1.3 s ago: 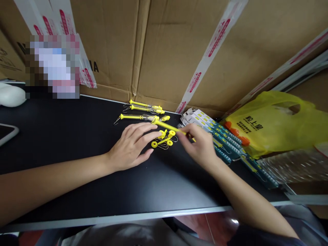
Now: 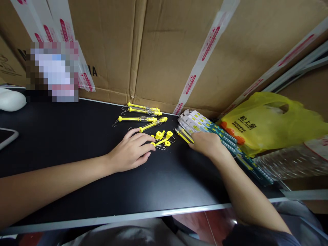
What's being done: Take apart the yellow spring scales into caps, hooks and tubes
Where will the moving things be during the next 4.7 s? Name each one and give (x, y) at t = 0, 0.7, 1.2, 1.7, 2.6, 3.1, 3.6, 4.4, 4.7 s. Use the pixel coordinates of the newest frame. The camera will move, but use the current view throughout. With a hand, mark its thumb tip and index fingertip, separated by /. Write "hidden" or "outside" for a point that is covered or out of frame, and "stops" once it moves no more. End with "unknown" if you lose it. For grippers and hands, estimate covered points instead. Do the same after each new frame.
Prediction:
yellow spring scale: (153, 124) (153, 124) (153, 124) (153, 124) (160, 115) (159, 137) (152, 143) (145, 153) (140, 168)
small yellow screw cap: (166, 118) (166, 118) (166, 118) (166, 118) (177, 108) (182, 134) (173, 142) (161, 154) (155, 176)
left hand: (149, 152)/(154, 151) (145, 145)/(149, 136) (137, 132)/(136, 131) (137, 137)/(143, 126) (145, 124)/(145, 120) (139, 142)/(142, 136) (140, 148)/(148, 138) (144, 173)/(148, 148) (141, 163)/(142, 153)
right hand: (191, 143)/(195, 141) (155, 160)/(161, 162) (156, 158)/(162, 162) (155, 158)/(161, 161) (156, 156)/(162, 159) (181, 132)/(173, 147) (166, 144)/(165, 159) (155, 157)/(162, 162) (154, 158)/(160, 163)

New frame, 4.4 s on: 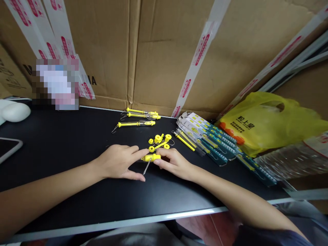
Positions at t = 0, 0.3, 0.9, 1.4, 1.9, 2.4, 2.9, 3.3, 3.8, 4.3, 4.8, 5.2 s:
yellow spring scale: (142, 158) (139, 173) (138, 161) (144, 156) (145, 156) (143, 157) (143, 156) stops
small yellow screw cap: (158, 158) (153, 180) (155, 163) (159, 156) (160, 156) (157, 157) stops
left hand: (144, 177)/(147, 152) (141, 168)/(142, 157) (144, 166)/(142, 150) (144, 178)/(148, 149) (143, 159)/(144, 153) (141, 160)/(140, 156) (140, 159)/(139, 156) (140, 158)/(139, 154) stops
right hand: (153, 161)/(161, 166) (153, 162)/(159, 167) (151, 170)/(158, 166) (154, 160)/(163, 162) (157, 156)/(163, 161) (156, 158)/(160, 162) (156, 159)/(159, 160) (156, 159)/(158, 158) (155, 157)/(159, 161) (156, 160)/(157, 158) (157, 156)/(162, 161) (156, 158)/(159, 159)

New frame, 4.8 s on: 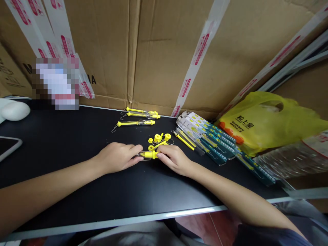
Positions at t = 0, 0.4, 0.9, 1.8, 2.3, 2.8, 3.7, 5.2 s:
right hand: (156, 155)/(161, 161) (156, 157)/(159, 159) (155, 158)/(157, 156) (155, 159)/(157, 156) (155, 157)/(157, 156) (156, 156)/(157, 156) (156, 158)/(156, 156) (155, 158)/(155, 153)

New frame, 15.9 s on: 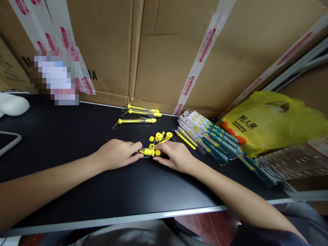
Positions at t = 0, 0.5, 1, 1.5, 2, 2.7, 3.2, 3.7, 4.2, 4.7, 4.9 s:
small yellow screw cap: (158, 152) (158, 152) (158, 153) (158, 152) (158, 153) (158, 153) (159, 152) (159, 151) (160, 149) (161, 143) (162, 143)
right hand: (155, 159)/(156, 151) (155, 156)/(156, 152) (155, 158)/(156, 152) (155, 159)/(155, 151) (156, 156)/(155, 151) (155, 157)/(155, 152) (157, 156)/(156, 152) (157, 155)/(157, 151) (158, 152)/(158, 149) (160, 146)/(160, 143) (161, 146)/(159, 142)

